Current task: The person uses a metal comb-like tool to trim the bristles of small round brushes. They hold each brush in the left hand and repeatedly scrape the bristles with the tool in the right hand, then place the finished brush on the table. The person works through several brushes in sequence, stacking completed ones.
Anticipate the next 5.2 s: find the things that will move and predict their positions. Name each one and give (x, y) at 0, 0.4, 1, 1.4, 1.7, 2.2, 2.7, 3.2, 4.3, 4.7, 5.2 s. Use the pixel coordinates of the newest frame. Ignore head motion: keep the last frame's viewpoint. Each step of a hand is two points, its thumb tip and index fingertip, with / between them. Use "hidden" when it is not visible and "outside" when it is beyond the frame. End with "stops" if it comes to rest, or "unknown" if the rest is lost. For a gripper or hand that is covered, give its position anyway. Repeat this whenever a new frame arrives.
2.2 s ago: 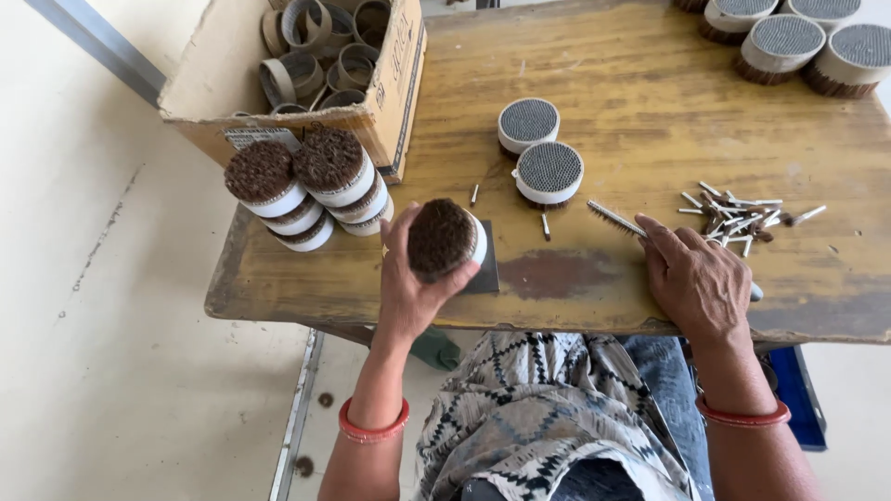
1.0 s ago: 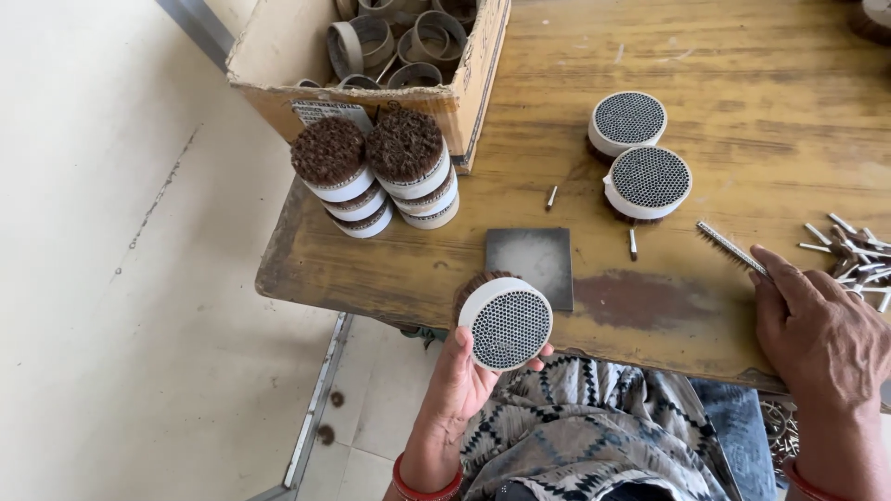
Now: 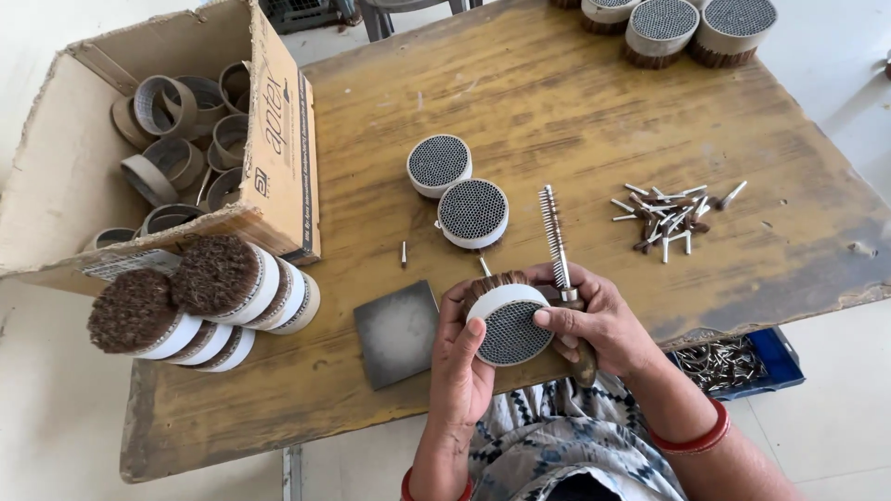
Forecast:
round brush with white band and brown bristles: (508, 321) (515, 318) (515, 322) (521, 326) (525, 328) (508, 322) (506, 317) (514, 319) (388, 322) (377, 327) (232, 397)
metal comb tool with handle: (565, 280) (572, 276) (571, 280) (578, 282) (581, 284) (598, 284) (586, 316) (577, 317) (624, 255) (627, 250) (642, 255)
left hand: (472, 318)/(476, 282) (475, 324)/(480, 287) (487, 328)/(484, 287) (508, 350)/(485, 292) (512, 363)/(486, 303) (533, 365)/(478, 317) (539, 371)/(481, 321) (536, 358)/(483, 318) (420, 343)/(355, 292) (412, 350)/(347, 310) (334, 369)/(248, 352)
right hand: (542, 311)/(526, 276) (546, 304)/(534, 270) (545, 307)/(532, 273) (550, 304)/(536, 272) (554, 306)/(540, 273) (560, 307)/(554, 279) (542, 336)/(545, 323) (544, 334)/(545, 326) (593, 263)/(586, 243) (599, 262)/(592, 243) (612, 263)/(605, 246)

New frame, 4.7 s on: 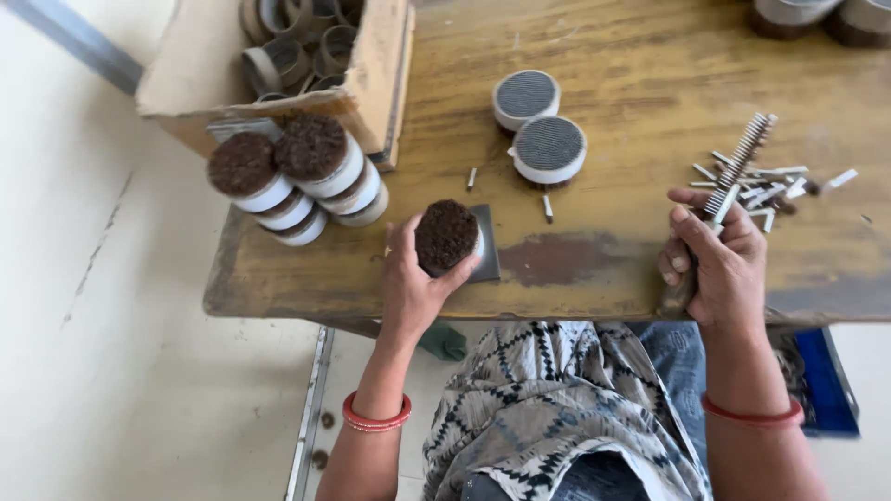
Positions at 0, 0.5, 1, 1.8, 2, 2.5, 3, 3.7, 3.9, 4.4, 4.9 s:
round brush with white band and brown bristles: (450, 238) (326, 259) stops
round brush with white band and brown bristles: (548, 150) (548, 150) (598, 164) (494, 228) (478, 236) (470, 230) (460, 234) (465, 243) (480, 252) (471, 253) (464, 235)
metal comb tool with handle: (717, 212) (731, 221) (736, 228) (740, 223) (744, 216) (740, 216) (731, 219) (730, 218) (728, 217) (730, 216) (737, 214)
left hand: (477, 266)/(428, 215) (409, 259)/(347, 217) (616, 201)/(619, 105) (529, 259)/(467, 197) (505, 262)/(441, 208) (493, 266)/(440, 198) (490, 270)/(422, 206) (495, 274)/(429, 203) (506, 281)/(457, 206) (495, 277)/(438, 206) (496, 268)/(429, 204)
right hand: (682, 220)/(680, 201) (696, 223)/(693, 207) (707, 223)/(698, 207) (707, 222)/(697, 206) (711, 218)/(704, 201) (705, 220)/(699, 203) (697, 220)/(692, 204) (698, 215)/(693, 198) (695, 219)/(690, 202) (697, 217)/(691, 201) (700, 216)/(696, 198)

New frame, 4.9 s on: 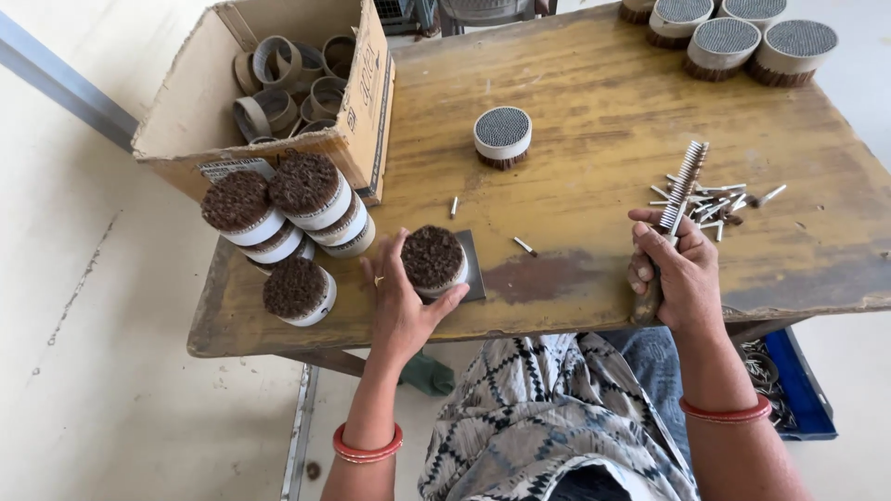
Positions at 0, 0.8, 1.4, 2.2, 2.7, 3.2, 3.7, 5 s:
round brush with white band and brown bristles: (434, 262) (428, 286) (517, 282) (539, 232) (536, 238) (528, 232) (534, 248) (512, 245)
metal comb tool with handle: (670, 227) (660, 223) (611, 271) (657, 221) (606, 260) (637, 196) (594, 243) (615, 231)
left hand: (466, 290)/(399, 234) (420, 304)/(445, 255) (524, 309)/(498, 247) (549, 253)/(523, 205) (544, 266)/(521, 224) (543, 265)/(511, 217) (540, 272)/(520, 222) (533, 282)/(499, 223)
right hand: (640, 230)/(635, 215) (634, 228)/(628, 213) (591, 281)/(581, 249) (647, 242)/(643, 201) (613, 279)/(589, 230) (635, 210)/(635, 169) (588, 259)/(572, 214) (611, 233)/(607, 193)

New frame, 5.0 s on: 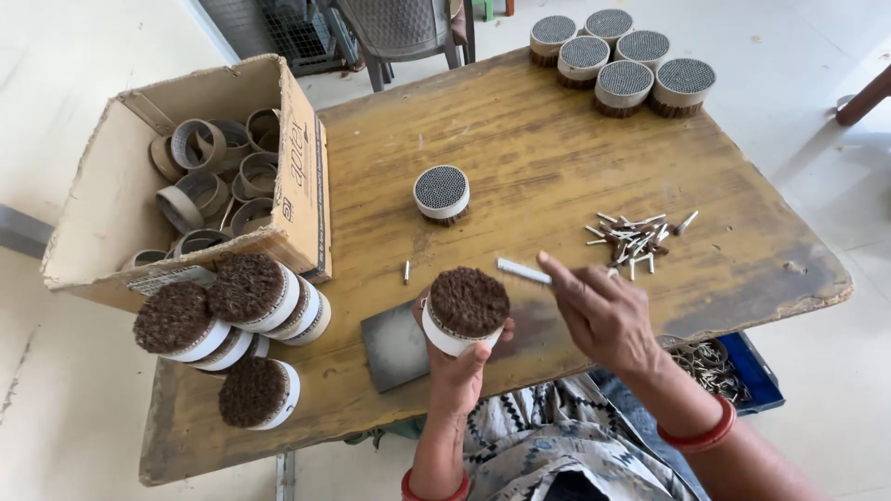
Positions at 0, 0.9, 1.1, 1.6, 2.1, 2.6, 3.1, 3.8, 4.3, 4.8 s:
round brush with white band and brown bristles: (465, 309) (456, 309) (466, 317) (501, 367) (466, 323) (456, 311) (466, 325) (459, 325) stops
metal comb tool with handle: (564, 284) (562, 321) (543, 334) (577, 209) (534, 330) (552, 289) (522, 314) (528, 334) (549, 273) (521, 331)
left hand: (490, 350)/(450, 283) (471, 349)/(437, 285) (480, 355)/(443, 286) (488, 396)/(471, 308) (474, 364)/(450, 290) (472, 356)/(439, 287) (475, 362)/(450, 289) (473, 362)/(447, 291) (481, 367)/(444, 288) (471, 358)/(441, 290)
right hand: (560, 284)/(551, 248) (551, 327)/(532, 292) (548, 345)/(514, 312) (559, 242)/(549, 208) (533, 332)/(504, 304) (548, 288)/(536, 253) (523, 322)/(494, 284) (531, 334)/(498, 302) (548, 274)/(539, 236) (525, 338)/(492, 307)

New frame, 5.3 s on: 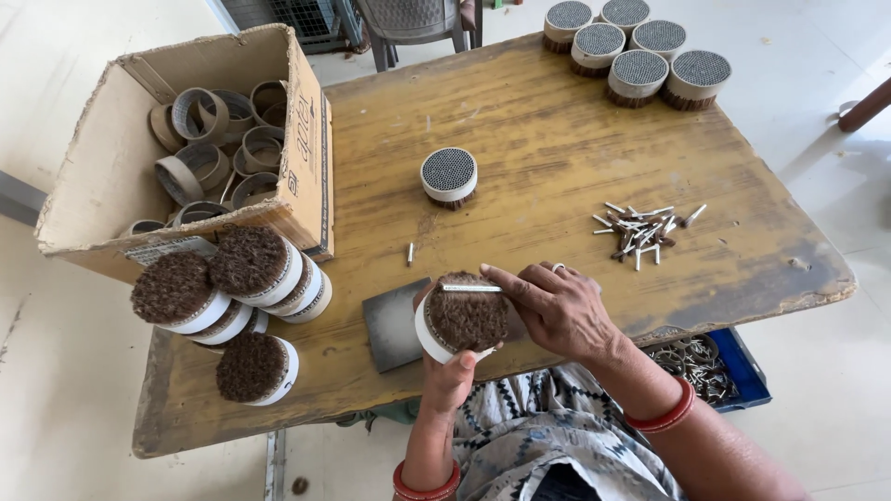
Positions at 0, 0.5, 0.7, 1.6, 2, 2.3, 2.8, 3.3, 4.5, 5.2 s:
round brush with white band and brown bristles: (461, 317) (459, 311) (464, 321) (467, 320) (478, 335) (460, 314) (506, 383) (464, 324) (496, 360) (469, 330)
metal comb tool with handle: (515, 289) (534, 335) (527, 325) (530, 320) (560, 242) (535, 334) (566, 233) (534, 337) (567, 241) (531, 321)
left hand: (483, 373)/(454, 293) (476, 350)/(438, 285) (473, 356)/(447, 285) (475, 355)/(455, 283) (485, 381)/(457, 295) (480, 355)/(441, 285) (495, 407)/(472, 313) (475, 363)/(451, 290) (498, 398)/(468, 302) (482, 370)/(456, 292)
right hand: (521, 294)/(491, 259) (537, 334)/(510, 304) (530, 332)/(496, 299) (532, 325)/(500, 292) (554, 253)/(546, 213) (535, 335)/(508, 308) (551, 259)/(538, 221) (534, 342)/(503, 312) (557, 254)/(549, 215) (530, 329)/(500, 293)

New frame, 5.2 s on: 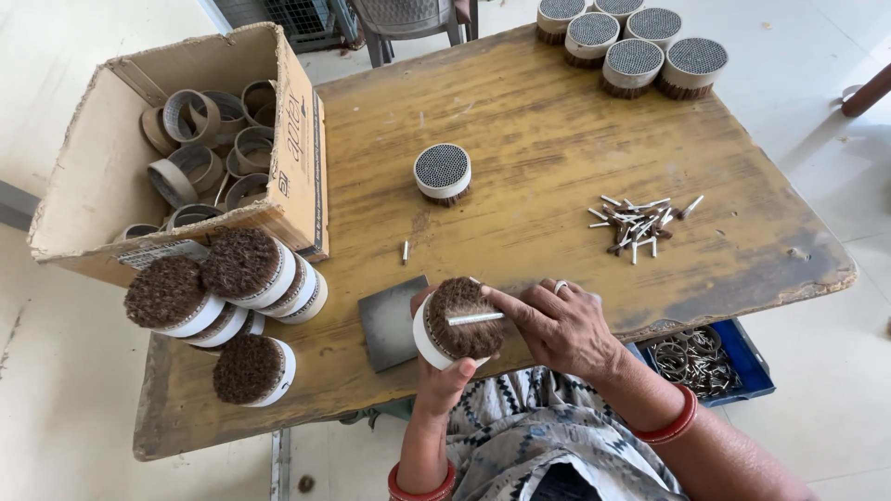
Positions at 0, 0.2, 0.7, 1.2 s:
round brush with white band and brown bristles: (458, 323) (465, 335) (389, 313) (379, 308)
metal comb tool with handle: (519, 313) (509, 282) (563, 256) (559, 262)
left hand: (470, 362)/(445, 285) (485, 395)/(462, 302) (423, 327)/(353, 292) (411, 314)/(346, 286)
right hand: (519, 322)/(487, 286) (518, 280)/(496, 242) (555, 262)/(537, 232) (549, 265)/(534, 240)

